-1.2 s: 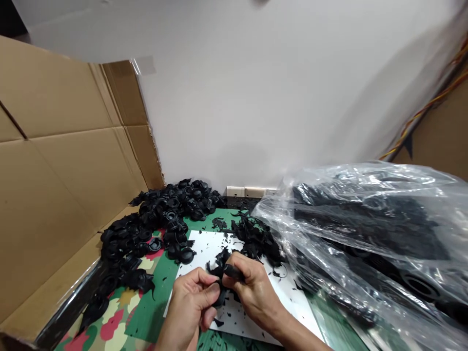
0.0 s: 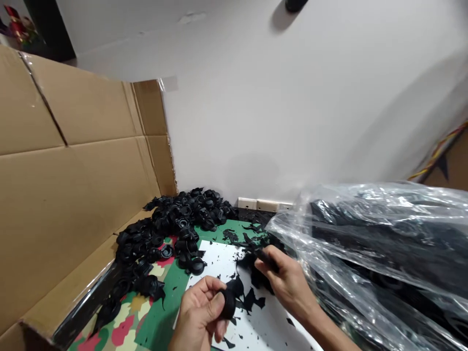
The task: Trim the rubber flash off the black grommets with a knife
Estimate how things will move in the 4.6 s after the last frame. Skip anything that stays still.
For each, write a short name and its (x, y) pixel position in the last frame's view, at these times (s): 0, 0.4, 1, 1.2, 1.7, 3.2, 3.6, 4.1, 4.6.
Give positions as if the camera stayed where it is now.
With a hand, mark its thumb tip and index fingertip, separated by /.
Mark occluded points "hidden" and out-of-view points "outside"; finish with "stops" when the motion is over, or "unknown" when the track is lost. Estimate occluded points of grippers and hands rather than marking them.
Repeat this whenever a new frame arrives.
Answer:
black rubber grommet: (227, 303) (214, 288) (202, 288) (201, 287) (210, 288) (239, 313) (219, 292) (234, 305) (236, 308)
black-handled trimming knife: (267, 260) (258, 293) (245, 341) (244, 256) (271, 273) (281, 299) (281, 280) (280, 289) (279, 292)
ragged black rubber flash piece: (260, 276) (263, 293) hidden hidden hidden hidden hidden hidden hidden
left hand: (226, 291)/(222, 294) (211, 277)/(210, 276) (201, 281)/(204, 276) (198, 277)/(203, 274) (205, 279)/(209, 282) (234, 308)/(234, 293) (218, 290)/(218, 280) (231, 304)/(231, 291) (233, 306)/(233, 290)

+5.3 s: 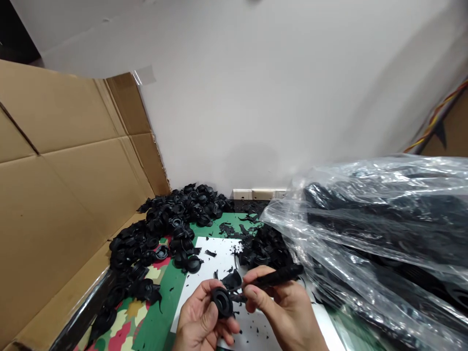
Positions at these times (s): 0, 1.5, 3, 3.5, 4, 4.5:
black rubber grommet: (222, 302) (225, 295) (224, 298) (231, 301) (223, 286) (231, 282)
black-handled trimming knife: (271, 279) (268, 283) (273, 288) (277, 307) (284, 274) (274, 273)
left hand: (220, 302)/(221, 288) (224, 299)/(223, 284) (226, 304)/(222, 285) (231, 301)/(230, 287) (223, 285)/(225, 273) (233, 283)/(231, 273)
right hand: (245, 283)/(247, 282) (243, 289)/(242, 292) (248, 295)/(244, 298) (245, 298)/(245, 308) (260, 274)/(257, 273) (252, 275)/(250, 281)

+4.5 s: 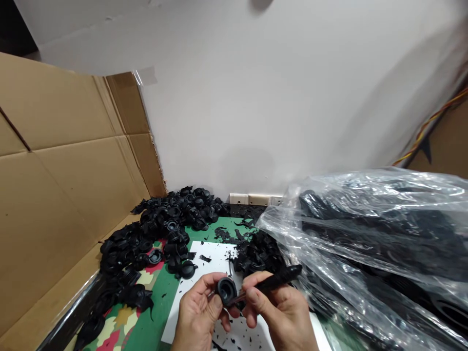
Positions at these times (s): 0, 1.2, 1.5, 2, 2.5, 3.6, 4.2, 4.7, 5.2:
black rubber grommet: (227, 291) (231, 293) (234, 300) (234, 306) (236, 304) (242, 296) (237, 294) (234, 295) (232, 297)
black-handled trimming knife: (271, 283) (249, 284) (251, 285) (248, 287) (252, 286) (256, 279) stops
left hand: (228, 292)/(227, 280) (220, 284)/(220, 275) (218, 293)/(229, 305) (221, 298)/(229, 315) (222, 298)/(228, 314) (220, 283)/(221, 299) (231, 308)/(241, 307) (230, 299)/(238, 309) (228, 295)/(227, 290)
right hand: (248, 284)/(246, 289) (234, 284)/(234, 308) (234, 286)/(240, 305) (231, 292)/(239, 307) (233, 291)/(243, 307) (238, 286)/(251, 303) (235, 285)/(248, 303) (238, 286)/(240, 297) (237, 285)/(235, 298)

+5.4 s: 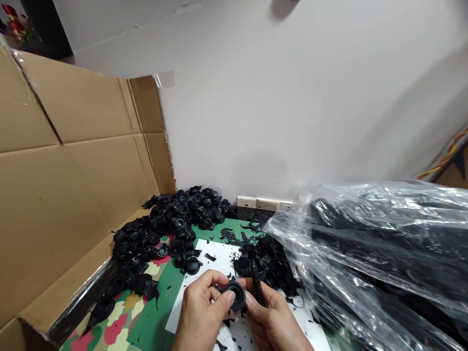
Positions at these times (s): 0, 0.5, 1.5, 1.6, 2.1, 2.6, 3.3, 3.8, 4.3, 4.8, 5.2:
black rubber grommet: (235, 296) (236, 294) (236, 295) (236, 294) (249, 285) (248, 283) (250, 288) (252, 277) (249, 280) (257, 277) (253, 279)
black-handled trimming knife: (257, 283) (258, 284) (254, 285) (255, 285) (271, 273) (268, 275) (269, 279) (274, 271) (270, 278) (279, 272) (274, 271)
left hand: (231, 292)/(229, 290) (231, 298)/(240, 310) (233, 292)/(238, 315) (233, 293)/(240, 313) (208, 274)/(211, 294) (244, 287)/(254, 297) (231, 286)/(241, 296) (229, 277)/(236, 289) (243, 286)/(254, 303) (209, 268)/(213, 282) (220, 282)/(224, 268)
right hand: (239, 287)/(235, 289) (239, 288)/(238, 285) (241, 286)/(233, 281) (242, 285)/(232, 281) (257, 268)/(248, 276) (255, 271)/(244, 273) (256, 275)/(248, 274) (256, 267)/(250, 283) (256, 272)/(246, 271) (264, 262)/(252, 274) (257, 264)/(246, 279)

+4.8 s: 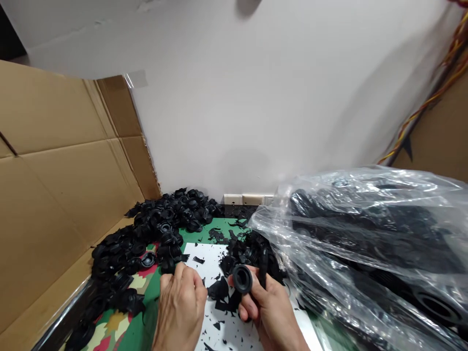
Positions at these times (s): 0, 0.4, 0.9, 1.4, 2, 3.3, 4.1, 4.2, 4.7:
black rubber grommet: (242, 279) (238, 282) (228, 290) (225, 290) (225, 292) (228, 290) (231, 291) (229, 290) (217, 299)
black-handled trimming knife: (263, 271) (257, 271) (246, 273) (247, 277) (245, 282) (248, 280) (253, 277) (251, 277) (243, 286)
left hand: (195, 276)/(201, 290) (207, 289)/(211, 273) (226, 300)/(227, 276) (223, 294)/(231, 303) (217, 294)/(227, 314) (223, 292)/(231, 309) (194, 272)/(198, 294) (201, 279)/(202, 302) (225, 308)/(219, 282)
right hand: (248, 262)/(238, 276) (241, 266)/(232, 283) (237, 273)/(220, 292) (235, 280)/(226, 282) (231, 288)/(225, 284) (235, 284)/(232, 281) (234, 276)/(230, 286) (233, 274)/(226, 288) (225, 285)/(224, 294)

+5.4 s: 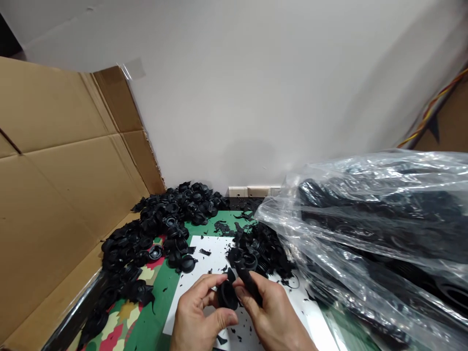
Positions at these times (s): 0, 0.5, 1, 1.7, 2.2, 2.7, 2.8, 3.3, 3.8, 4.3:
black rubber grommet: (227, 295) (231, 303) (221, 287) (229, 296) (226, 288) (229, 298) (225, 294) (219, 286) (224, 291) (229, 299)
black-handled trimming knife: (248, 281) (242, 285) (256, 268) (243, 278) (250, 276) (238, 280) (250, 272) (258, 266) (245, 278) (239, 283)
left hand: (237, 313)/(226, 278) (240, 313)/(238, 291) (232, 298)/(217, 274) (242, 311)/(226, 285) (236, 301)/(225, 277) (242, 310)/(232, 294) (236, 308)/(221, 280) (228, 299)/(216, 276) (234, 306)/(221, 278) (241, 311)/(231, 291)
right hand: (237, 284)/(233, 294) (245, 292)/(241, 304) (243, 278)/(241, 286) (248, 288)/(249, 295) (237, 272)/(247, 291) (248, 292)/(244, 296) (251, 284)/(251, 290) (247, 273)/(243, 278) (234, 279)/(241, 297) (244, 294)/(246, 298)

